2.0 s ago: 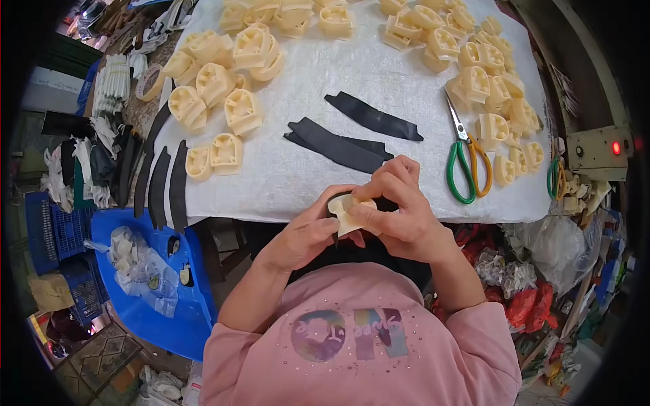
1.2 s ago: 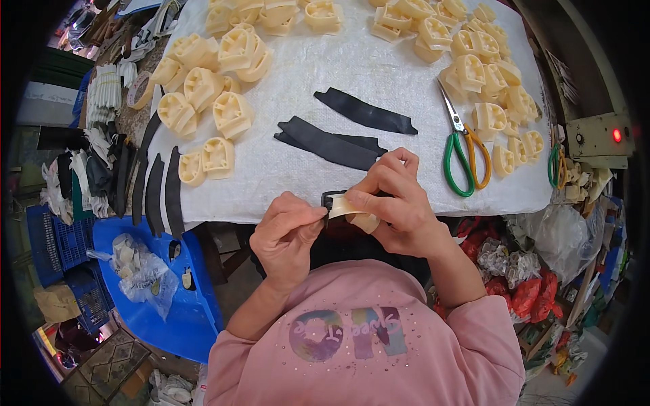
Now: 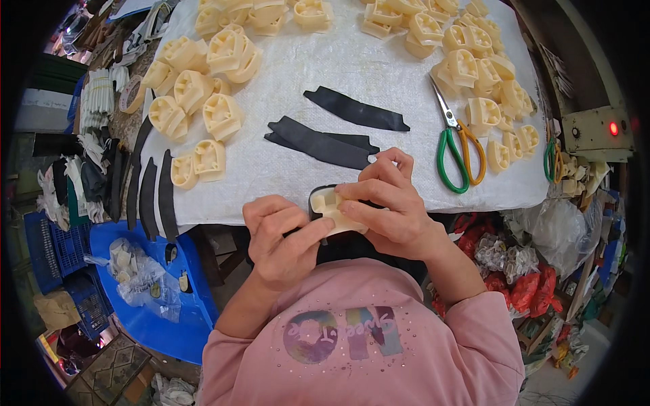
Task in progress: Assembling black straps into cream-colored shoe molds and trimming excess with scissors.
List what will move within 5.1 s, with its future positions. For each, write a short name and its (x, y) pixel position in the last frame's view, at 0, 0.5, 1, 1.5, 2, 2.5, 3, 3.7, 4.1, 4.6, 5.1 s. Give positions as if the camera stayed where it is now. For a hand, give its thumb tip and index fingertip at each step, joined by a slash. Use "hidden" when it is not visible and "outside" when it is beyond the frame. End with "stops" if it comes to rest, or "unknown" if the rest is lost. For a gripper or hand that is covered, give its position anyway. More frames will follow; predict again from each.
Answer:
cream plastic heel mold: (335, 209) (327, 215) (343, 212) (344, 212) (354, 224) (341, 207) (349, 210) (356, 208) (344, 217) (347, 230) (340, 217)
black strap: (318, 191) (350, 193) (340, 190) (342, 194) (350, 201) (354, 191) (331, 211) (348, 179) (335, 191) (330, 190) (326, 190)
left hand: (323, 226)/(330, 220) (312, 225)/(313, 229) (341, 233)/(342, 235) (342, 230)/(343, 231) (343, 238)/(342, 236) (337, 213)/(322, 206) (348, 212)/(337, 205) (331, 225)/(343, 172) (331, 210)/(336, 170) (321, 203)/(331, 159) (322, 202)/(320, 169)
right hand: (350, 225)/(337, 210) (371, 219)/(374, 196) (382, 211)/(363, 196) (375, 206)/(357, 200) (366, 224)/(349, 189) (364, 206)/(352, 176) (360, 200)/(362, 192) (356, 230)/(356, 171) (343, 228)/(347, 186) (337, 214)/(321, 200) (355, 209)/(329, 182)

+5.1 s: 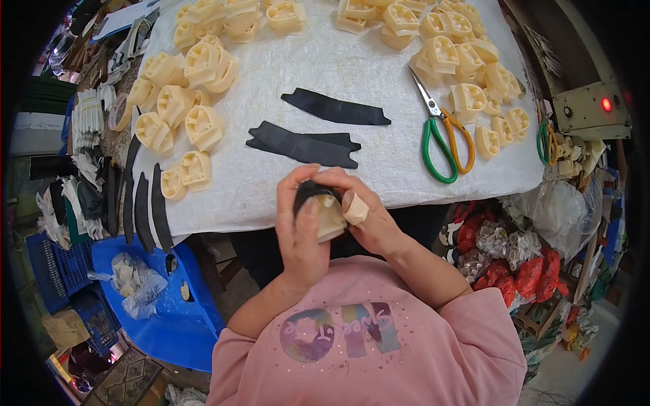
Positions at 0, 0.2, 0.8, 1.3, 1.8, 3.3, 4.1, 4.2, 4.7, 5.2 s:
cream plastic heel mold: (325, 216) (330, 225) (321, 207) (332, 214) (333, 203) (341, 213) (331, 216) (332, 219) (330, 208) (340, 210)
black strap: (309, 190) (312, 207) (320, 192) (323, 233) (330, 175) (327, 196) (327, 189) (329, 191) (329, 181) (340, 193)
left hand: (305, 202)/(303, 169) (321, 216)/(309, 180) (332, 253)/(288, 161) (324, 227)/(323, 183) (347, 212)/(318, 184) (325, 224)/(315, 217) (316, 223)/(314, 223) (319, 225)/(317, 224) (315, 220)/(317, 220) (338, 230)/(329, 221)
right hand: (339, 207)/(312, 182) (333, 210)/(315, 190) (324, 226)/(328, 183) (342, 187)/(333, 187) (346, 175)/(329, 168) (343, 180)/(327, 192) (354, 229)/(333, 199) (357, 232)/(336, 207) (354, 201)/(338, 175) (354, 210)/(349, 205)

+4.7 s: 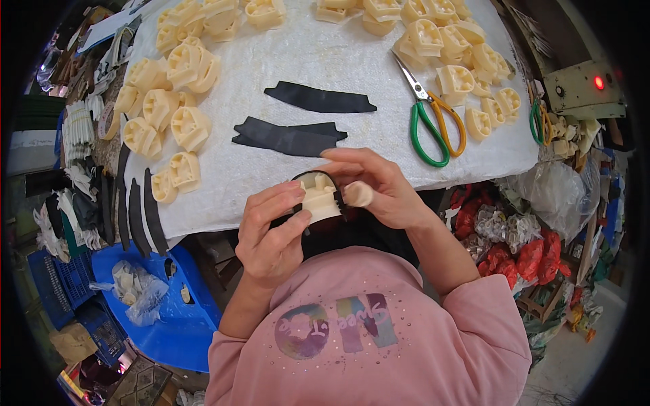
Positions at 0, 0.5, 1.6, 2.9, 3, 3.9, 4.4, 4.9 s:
cream plastic heel mold: (319, 199) (329, 201) (284, 203) (275, 215) (275, 215) (267, 201) (265, 205) (260, 208)
black strap: (317, 173) (328, 184) (266, 190) (268, 195) (269, 195) (250, 194) stops
scissors with green and yellow handles: (426, 105) (426, 105) (426, 112) (345, 241) (345, 241) (355, 143) (295, 131) (296, 142)
left hand: (306, 213)/(306, 212) (329, 221)/(318, 213) (293, 221)/(280, 211) (288, 227)/(277, 230) (288, 227)/(277, 231) (272, 223)/(263, 214) stops
right hand: (342, 191)/(325, 166) (345, 200)/(338, 195) (433, 140)/(435, 103) (355, 264)/(334, 226) (355, 263)/(334, 226) (362, 183)/(337, 109) (291, 174)/(282, 105) (286, 179)/(275, 117)

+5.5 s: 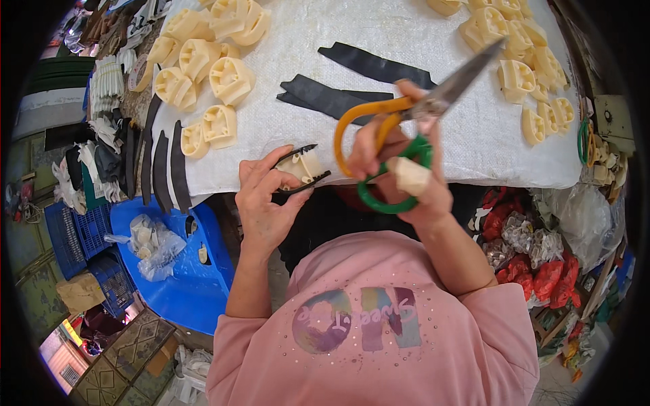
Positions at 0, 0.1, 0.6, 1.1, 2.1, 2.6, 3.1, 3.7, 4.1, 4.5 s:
cream plastic heel mold: (301, 168) (298, 169) (182, 223) (201, 252) (195, 234) stops
black strap: (285, 156) (281, 157) (187, 227) (202, 256) (195, 238) stops
scissors with green and yellow handles: (414, 118) (451, 106) (467, 94) stops
black strap: (333, 101) (333, 101) (333, 101) (323, 98) (326, 94) (479, 39) (233, 157) (220, 157) (253, 154) (264, 162)
cream plastic heel mold: (232, 79) (232, 79) (232, 79) (232, 79) (232, 79) (232, 79) (232, 79) (267, 46) (293, 174) (326, 180)
left hand: (304, 193)/(295, 184) (304, 194)/(290, 185) (195, 229)/(187, 231) (203, 250)/(193, 242) (303, 157)/(306, 145) (356, 138)/(363, 116) (233, 155)/(260, 129) (210, 166)/(234, 132) (248, 160)/(282, 129) (264, 171)/(308, 137)
right hand: (391, 170)/(389, 82) (420, 143)/(433, 64) (464, 118)/(465, 92) (366, 128)/(359, 110) (374, 110)/(363, 108) (486, 53)/(478, 47) (293, 127)/(265, 105) (288, 57)/(279, 26) (340, 159)/(307, 142) (356, 168)/(336, 163)

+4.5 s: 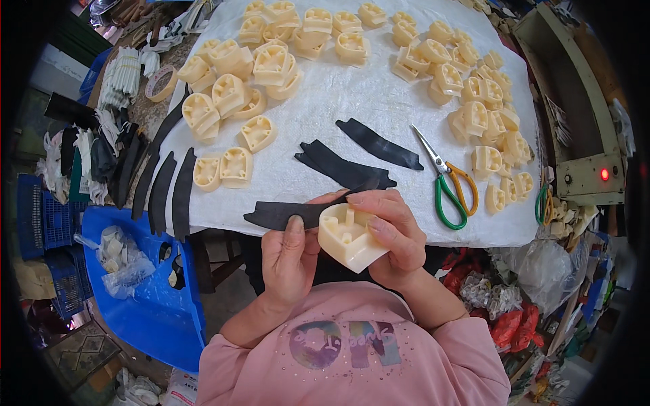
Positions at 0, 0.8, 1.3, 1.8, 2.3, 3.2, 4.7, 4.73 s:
black strap: (303, 214) (306, 206) (329, 206) (338, 191) (337, 220) (335, 224) (356, 211) (357, 211)
cream plastic heel mold: (353, 235) (348, 218) (344, 214) (348, 203) (361, 226) (355, 233) stops
left hand: (293, 220)/(328, 198) (282, 214)/(308, 194) (315, 211)/(327, 202) (330, 221)/(332, 196) (344, 234)/(343, 220) (338, 231)/(335, 225) (344, 248)/(349, 246) (344, 246)/(350, 244)
right hand: (361, 229)/(364, 225) (357, 223)/(353, 209) (369, 233)/(350, 214) (365, 223)/(356, 203) (363, 240)/(356, 217) (366, 244)/(353, 222) (398, 223)/(384, 216) (397, 225)/(384, 216)

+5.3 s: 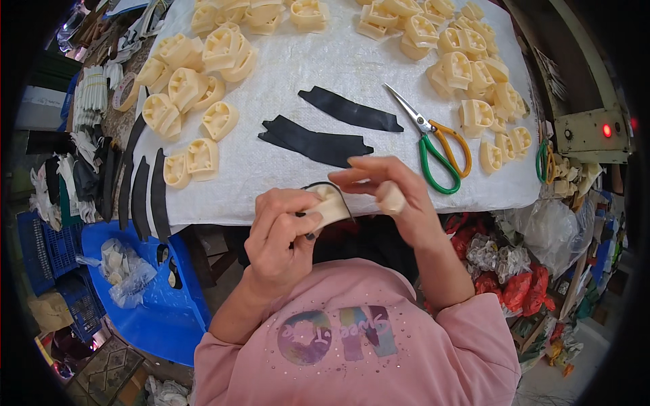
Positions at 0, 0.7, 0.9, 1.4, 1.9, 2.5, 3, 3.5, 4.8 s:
black strap: (328, 185) (350, 198) (346, 185) (355, 196) (335, 176) (319, 205) (309, 180) (314, 198) (335, 176)
cream plastic heel mold: (327, 206) (333, 210) (335, 206) (339, 204) (342, 208) (338, 227) (315, 210) (332, 216) (327, 201)
left hand: (317, 218)/(312, 221) (325, 216)/(316, 210) (327, 209)/(319, 202) (333, 209)/(324, 200) (307, 217)/(301, 146) (280, 211)/(317, 153) (291, 189)/(298, 149) (326, 218)/(313, 171) (332, 222)/(317, 172)
right hand: (370, 191)/(351, 159) (351, 205)/(337, 179) (344, 200)/(343, 186) (367, 176)/(363, 165) (350, 232)/(344, 166) (335, 187)/(314, 189) (328, 218)/(307, 176) (338, 193)/(323, 185) (355, 182)/(341, 166)

